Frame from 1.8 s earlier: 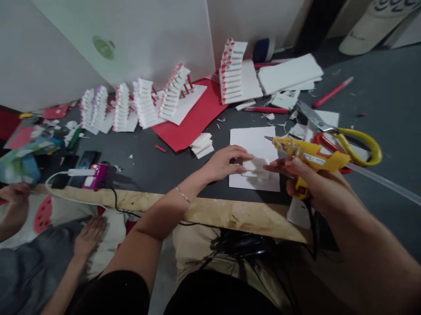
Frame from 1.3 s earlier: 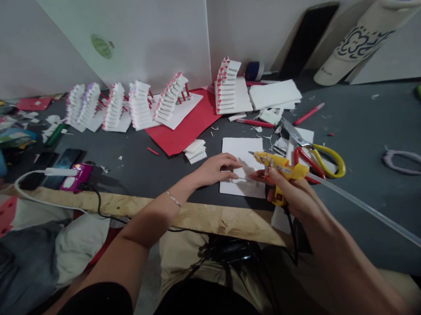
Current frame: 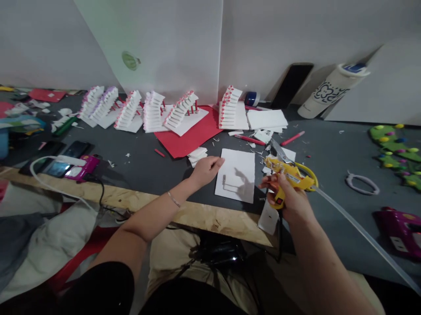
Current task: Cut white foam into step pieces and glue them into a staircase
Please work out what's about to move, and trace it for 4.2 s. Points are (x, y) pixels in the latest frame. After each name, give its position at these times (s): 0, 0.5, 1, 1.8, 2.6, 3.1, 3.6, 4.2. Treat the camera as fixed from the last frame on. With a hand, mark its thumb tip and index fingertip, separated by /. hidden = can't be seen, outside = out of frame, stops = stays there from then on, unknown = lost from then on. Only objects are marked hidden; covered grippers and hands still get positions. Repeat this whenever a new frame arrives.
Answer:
yellow hot glue gun: (289, 174) (270, 185) (265, 188) (263, 188) (282, 184) (266, 181) (273, 182) (290, 180)
left hand: (226, 161)/(218, 171) (239, 188)/(242, 176) (239, 187)/(239, 176) (233, 187)/(239, 176) (234, 187)/(235, 177) (233, 175)/(233, 176) (232, 172)/(222, 179) (198, 160)/(198, 159)
right hand: (276, 174)/(271, 181) (255, 187)/(250, 190) (248, 190)/(247, 190) (247, 190)/(247, 191) (262, 187)/(255, 184) (252, 184)/(247, 183) (256, 185)/(252, 188) (271, 181)/(268, 182)

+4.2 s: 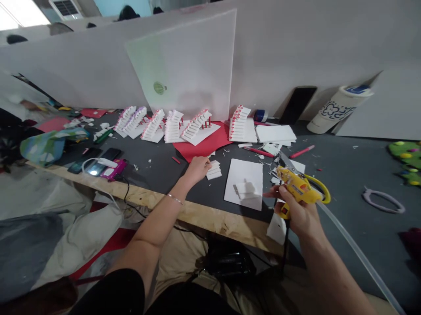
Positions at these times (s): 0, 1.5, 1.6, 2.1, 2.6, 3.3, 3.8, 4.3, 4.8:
yellow hot glue gun: (297, 186) (295, 189) (293, 188) (285, 185) (281, 184) (285, 183) (291, 184) (303, 187) (273, 198)
white foam step piece: hidden hidden hidden (252, 182) (253, 182) (255, 189) (261, 184) (252, 175) (252, 176)
left hand: (210, 167)/(210, 166) (236, 172)/(231, 162) (241, 173)/(238, 163) (253, 189)/(250, 176) (254, 187)/(250, 176) (250, 179)/(247, 178) (251, 182)/(251, 169) stops
right hand: (278, 186)/(276, 188) (284, 189)/(275, 196) (280, 189)/(272, 191) (262, 190)/(270, 190) (258, 188)/(265, 191) (261, 189)/(269, 189) (266, 185)/(274, 187) (282, 187)/(280, 192) (258, 197)/(260, 214)

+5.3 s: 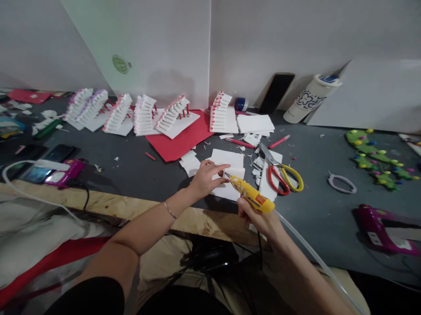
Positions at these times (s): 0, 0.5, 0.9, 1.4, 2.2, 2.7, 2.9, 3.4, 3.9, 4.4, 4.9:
yellow hot glue gun: (253, 195) (258, 195) (262, 193) (266, 189) (290, 179) (278, 179) (277, 181) (281, 181) (281, 181) (281, 182) (267, 186)
white foam step piece: (234, 173) (233, 173) (232, 171) (230, 169) (226, 170) (225, 163) (232, 175) (231, 179) stops
left hand: (231, 180)/(230, 167) (231, 182)/(230, 166) (230, 181)/(228, 165) (228, 179)/(227, 163) (218, 178)/(224, 165) (221, 169)/(225, 163) (228, 183)/(230, 172) (225, 185)/(228, 177) stops
right hand: (234, 199)/(242, 209) (237, 198)/(246, 216) (240, 196)/(248, 216) (244, 192)/(251, 211) (271, 176)/(270, 185) (264, 178)/(258, 184) (264, 179)/(259, 184) (266, 179)/(261, 184) (266, 179)/(260, 183) (265, 178)/(261, 183) (253, 187)/(246, 190)

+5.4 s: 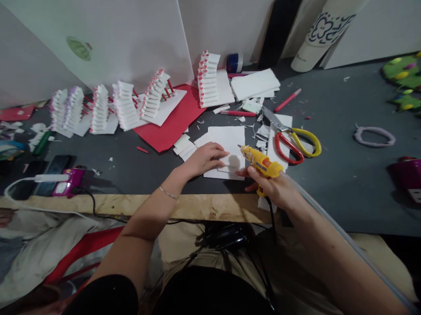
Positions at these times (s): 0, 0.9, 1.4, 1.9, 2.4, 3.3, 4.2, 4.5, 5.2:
yellow hot glue gun: (262, 163) (272, 157) (281, 151) (281, 152) (280, 153) (268, 161) (251, 174) (251, 174) (248, 174)
white foam step piece: hidden hidden hidden (186, 154) (214, 135) (214, 158) (224, 146) (227, 147) (231, 149)
left hand: (225, 165)/(230, 157) (224, 162)/(229, 157) (214, 144)/(210, 151) (193, 157)/(189, 163) (208, 145)/(208, 130) (224, 168)/(221, 156) (219, 154)/(216, 137) (222, 156)/(219, 139) (224, 158)/(220, 140)
right hand: (246, 168)/(241, 170) (254, 162)/(251, 166) (260, 155)/(258, 161) (259, 158)/(259, 160) (267, 155)/(259, 163) (262, 162)/(256, 174) (236, 181)/(236, 184) stops

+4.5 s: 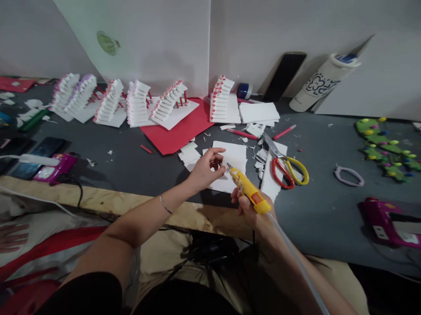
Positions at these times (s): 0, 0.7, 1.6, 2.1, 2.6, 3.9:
yellow hot glue gun: (251, 191) (248, 190) (251, 190) (255, 188) (260, 186) (246, 190)
right hand: (236, 196)/(234, 199) (234, 195)/(234, 199) (235, 193)/(237, 199) (239, 191)/(240, 199) (244, 188)/(245, 198) (233, 192)/(238, 199)

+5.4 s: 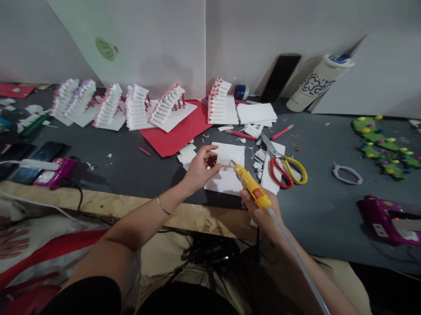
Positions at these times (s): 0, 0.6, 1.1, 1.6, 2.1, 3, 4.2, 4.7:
yellow hot glue gun: (253, 186) (260, 182) (260, 186) (256, 191) (249, 192) (250, 191) (259, 184) (278, 171)
white foam step piece: (227, 157) (224, 154) (226, 157) (228, 158) (234, 163) (231, 160) (225, 154) (229, 162)
right hand: (239, 190)/(242, 198) (245, 185)/(249, 195) (245, 190)/(242, 185) (245, 194)/(243, 197) (236, 194)/(242, 202) (238, 192)/(245, 202) (246, 186)/(252, 196) (267, 172)/(259, 183)

